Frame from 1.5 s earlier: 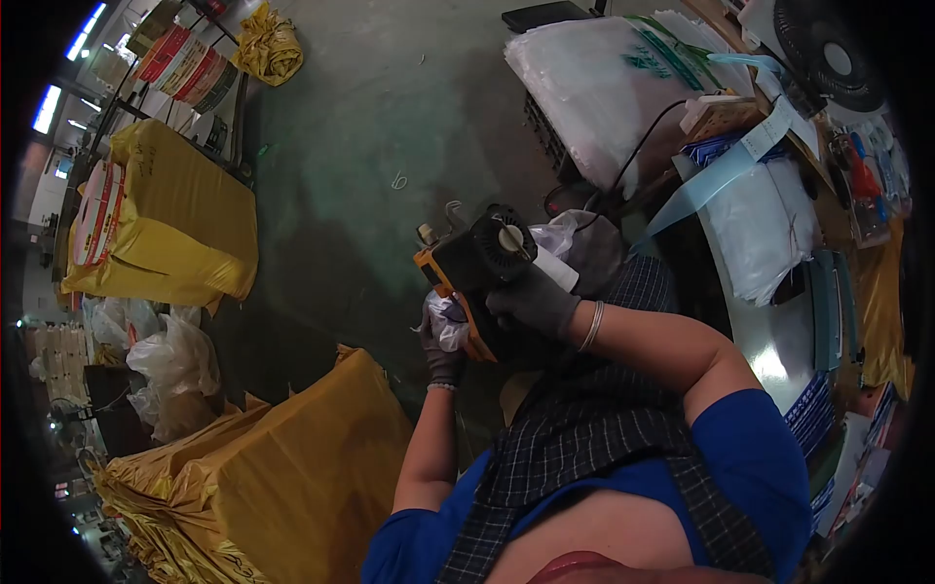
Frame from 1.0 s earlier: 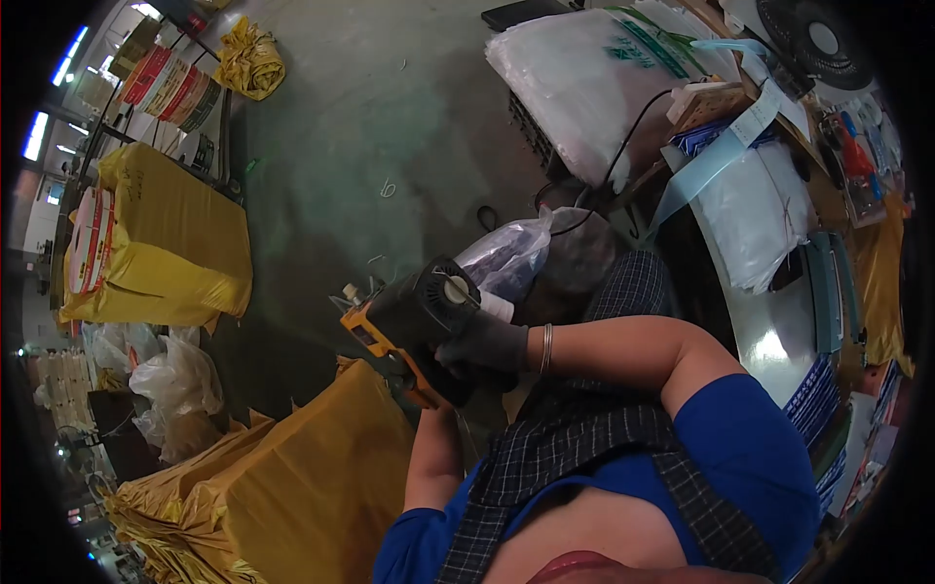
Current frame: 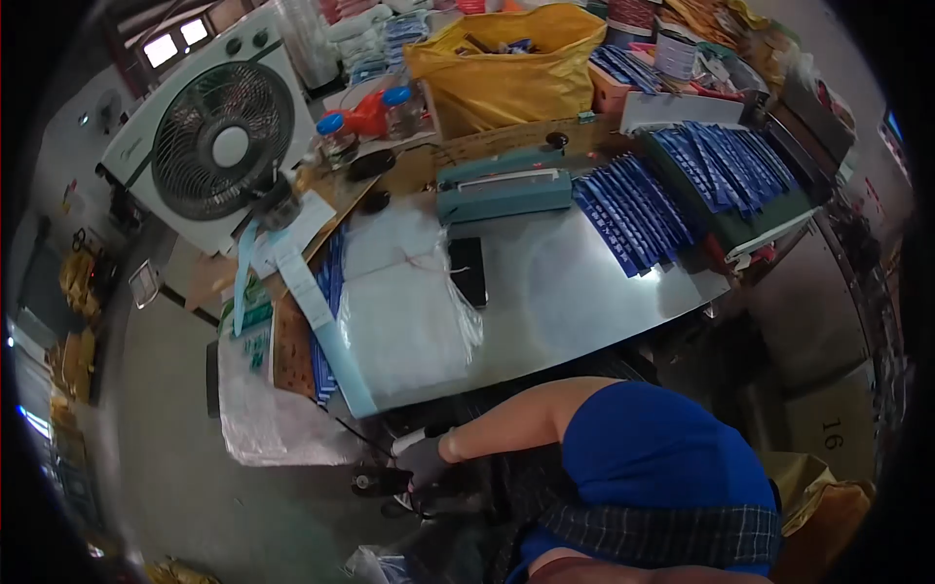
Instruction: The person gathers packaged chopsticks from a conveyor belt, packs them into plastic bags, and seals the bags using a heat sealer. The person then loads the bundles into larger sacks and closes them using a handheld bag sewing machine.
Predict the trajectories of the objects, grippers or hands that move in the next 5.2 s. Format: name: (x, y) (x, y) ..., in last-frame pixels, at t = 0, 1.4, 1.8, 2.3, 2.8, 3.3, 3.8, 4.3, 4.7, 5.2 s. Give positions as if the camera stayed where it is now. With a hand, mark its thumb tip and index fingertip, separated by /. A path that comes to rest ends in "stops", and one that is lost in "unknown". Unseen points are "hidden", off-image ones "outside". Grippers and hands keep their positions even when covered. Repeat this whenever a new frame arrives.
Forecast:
black and orange handheld bag sewing machine: (392, 474) (418, 461) stops
bundle of blue-wrapped chopsticks: (631, 215) (582, 310) (589, 224) (601, 316) (597, 346) (587, 353) (608, 344) (590, 334) (638, 250) (659, 205)
clear plastic bag: hidden hidden hidden hidden (399, 309) (412, 310) (484, 327) (570, 294) (628, 251) (654, 227)
left hand: (413, 471)/(401, 454) (570, 280)/(560, 277) (618, 289)/(542, 210) (592, 285)/(585, 265) (432, 373)/(416, 354) (376, 311)/(386, 313) (430, 319)/(437, 319) (624, 390)/(633, 361) (625, 226)/(617, 210) (659, 233)/(657, 203)
right hand: (414, 492)/(405, 473) (574, 272)/(562, 287) (633, 276)/(609, 155) (591, 245)/(561, 227) (552, 273)/(544, 289) (524, 294)/(496, 300) (558, 271)/(531, 276) (612, 365)/(601, 330) (665, 270)/(658, 245) (657, 244)/(645, 211)

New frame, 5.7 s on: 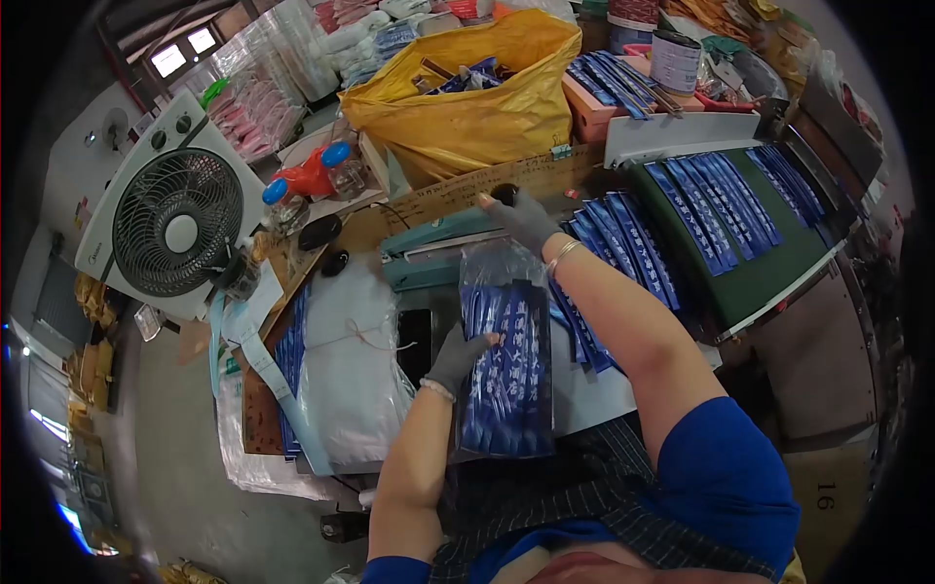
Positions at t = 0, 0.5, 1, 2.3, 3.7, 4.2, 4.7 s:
bundle of blue-wrapped chopsticks: (505, 368) (489, 329) (500, 372) (459, 366) stops
clear plastic bag: (505, 350) (487, 324) (500, 358) (458, 352) stops
bundle of blue-wrapped chopsticks: (621, 263) (621, 263) (620, 263) (586, 400) (570, 284) (561, 342) (521, 453)
left hand: (494, 336)/(488, 319) (467, 302)/(458, 292) (494, 345)/(460, 313) (584, 376)/(557, 356) (604, 369)/(560, 290) (573, 406)/(544, 332) (464, 467)/(476, 433)
right hand: (494, 197)/(512, 196) (509, 200)/(503, 198) (709, 188)/(729, 192) (631, 369)/(624, 345) (620, 359)/(624, 245) (574, 378)/(560, 297) (458, 431)/(448, 434)

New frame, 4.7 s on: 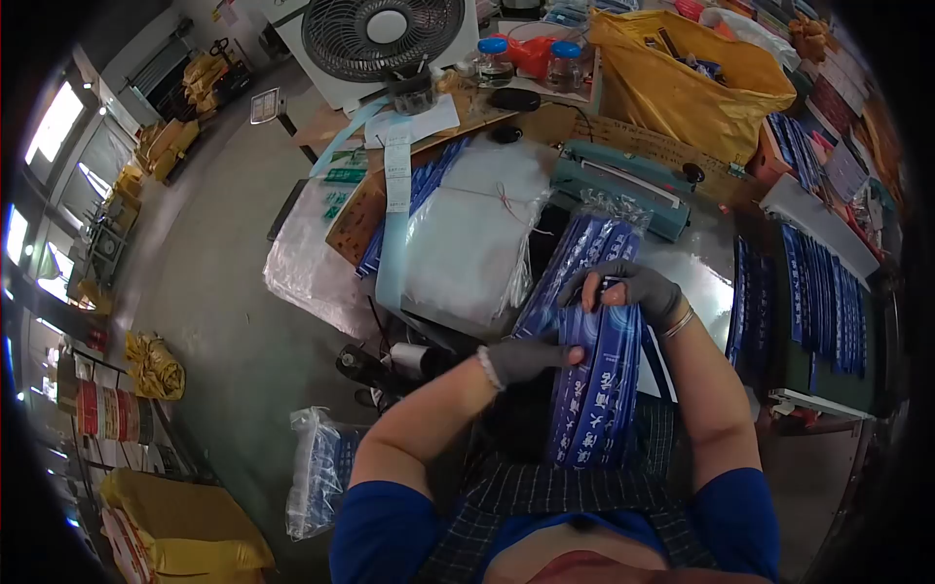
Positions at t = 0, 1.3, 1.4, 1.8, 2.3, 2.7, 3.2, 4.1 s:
bundle of blue-wrapped chopsticks: (596, 377) (611, 385) (616, 389) (628, 395) (622, 399) (630, 396) (641, 405) (727, 302)
clear plastic bag: hidden (542, 326) (557, 308) (584, 290) (572, 306) (627, 281) (609, 310) (706, 333)
left hand: (577, 345)/(592, 327) (524, 261)/(534, 269) (531, 253)/(541, 261) (569, 262)/(561, 270) (548, 267)/(545, 267) (627, 294)/(624, 294) (581, 257)/(591, 262) (727, 260)/(726, 250)
right hand: (614, 300)/(588, 306) (618, 291)/(591, 270) (630, 297)/(602, 268) (644, 301)/(619, 268) (648, 310)/(635, 311) (646, 302)/(631, 290) (677, 316)/(655, 300) (743, 355)/(764, 317)

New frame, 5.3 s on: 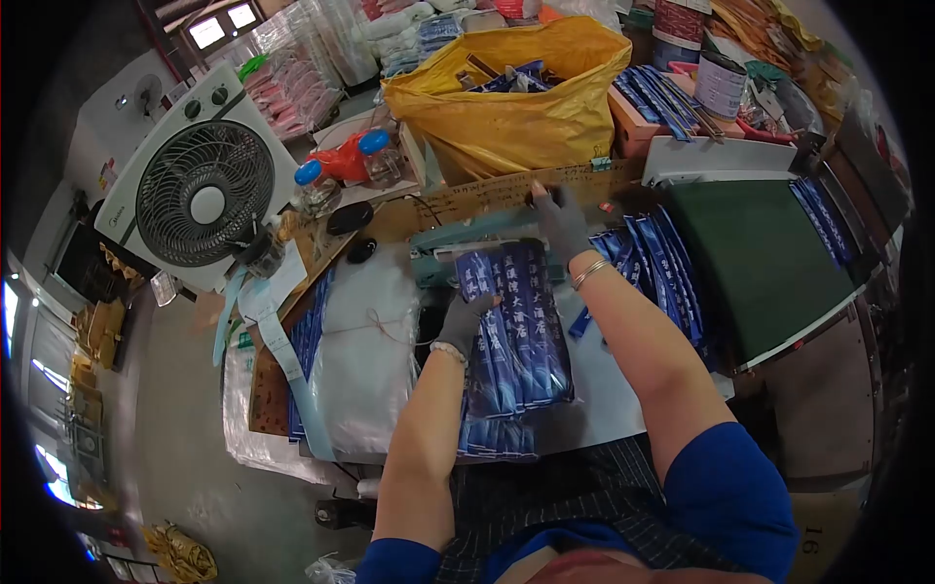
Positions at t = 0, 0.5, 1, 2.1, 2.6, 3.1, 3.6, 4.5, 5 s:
bundle of blue-wrapped chopsticks: (650, 277) (650, 277) (629, 279) (686, 330) (617, 392) (518, 495) (512, 493) (546, 477) (584, 489)
clear plastic bag: hidden hidden hidden hidden hidden hidden (366, 395) (450, 422) (522, 391)
left hand: (500, 303)/(492, 287) (570, 383)/(565, 351) (625, 285)/(580, 272) (672, 406)/(630, 297) (638, 425)/(604, 318) (491, 482)/(520, 450) (357, 427)/(356, 423) (416, 424)/(415, 416) (558, 442)/(559, 432)
right hand: (534, 192)/(537, 193) (556, 227)/(569, 207) (646, 265)/(677, 264) (693, 395)/(677, 308) (644, 381)/(639, 290) (499, 436)/(473, 422) (471, 415)/(469, 419) (504, 397)/(497, 394) (545, 396)/(534, 339)

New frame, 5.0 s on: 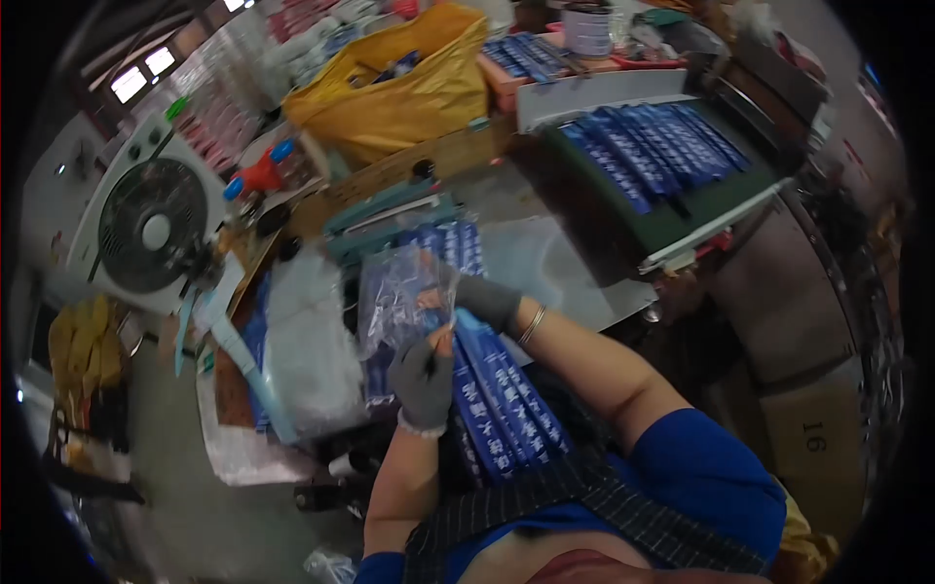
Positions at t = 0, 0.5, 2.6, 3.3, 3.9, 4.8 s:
large clear sack of chopstick packs: (330, 566) hidden (382, 580) outside (282, 564) (297, 533)
bundle of blue-wrapped chopsticks: (497, 391) (573, 355) (389, 334) (389, 334) (389, 334) (412, 293)
clear plastic bag: (403, 299) (577, 332) (386, 336) (386, 336) (386, 336) (411, 288)
bundle of blue-wrapped chopsticks: (653, 149) (653, 149) (653, 149) (653, 149) (653, 149) (547, 211)
left hand: (445, 339)/(444, 330) (541, 308)/(544, 281) outside outside outside (438, 284)/(415, 239)
right hand: (429, 304)/(419, 266) (625, 373)/(589, 313) (270, 385)/(253, 357) (360, 560)/(369, 556) (312, 558)/(311, 550) (606, 157)/(633, 142)

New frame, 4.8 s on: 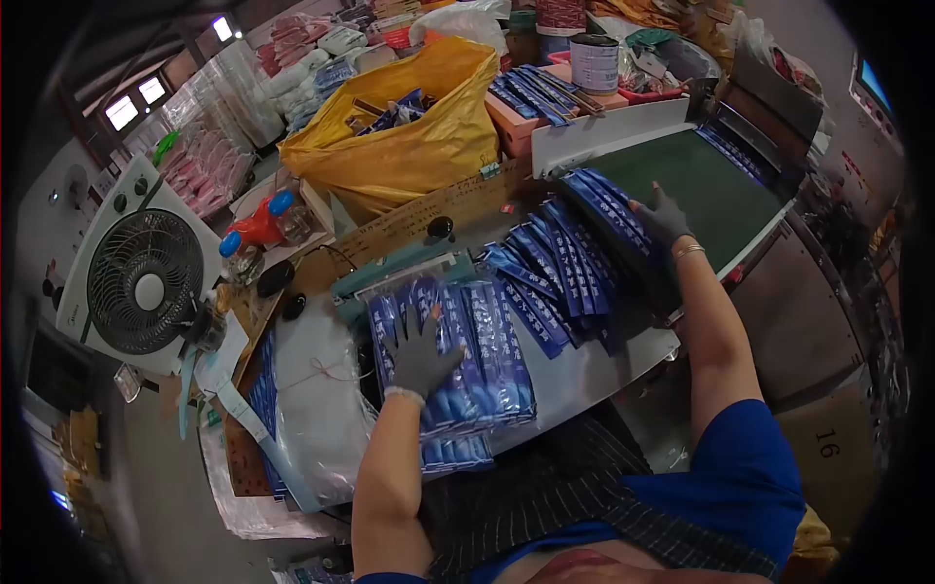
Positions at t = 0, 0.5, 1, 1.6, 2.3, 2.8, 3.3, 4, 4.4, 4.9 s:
bundle of blue-wrapped chopsticks: (431, 358) (415, 375) stops
clear plastic bag: (428, 350) (412, 363) stops
bundle of blue-wrapped chopsticks: (565, 263) (549, 267) (542, 311) (590, 249) (518, 446) (453, 510) (452, 503) (514, 480) (537, 486) (608, 427)
clear plastic bag: hidden hidden hidden hidden hidden (323, 439) (318, 454) (407, 443) (450, 417) (583, 374)
left hand: (462, 353)/(435, 306) (549, 279)/(499, 284) (527, 288)/(527, 289) (585, 340)/(558, 252) (529, 406)/(548, 383) (352, 482)/(344, 473) (289, 451)/(301, 451) (369, 426)/(372, 418) (495, 417)/(487, 407) (591, 411)/(592, 408)
right hand: (628, 207)/(651, 187) (556, 230)/(591, 230) (538, 282)/(525, 293) (596, 322)/(594, 219) (527, 355)/(493, 311) (431, 413)/(426, 420) (413, 419)/(396, 419) (472, 384)/(453, 382) (475, 388)/(447, 375) (682, 422)/(625, 386)

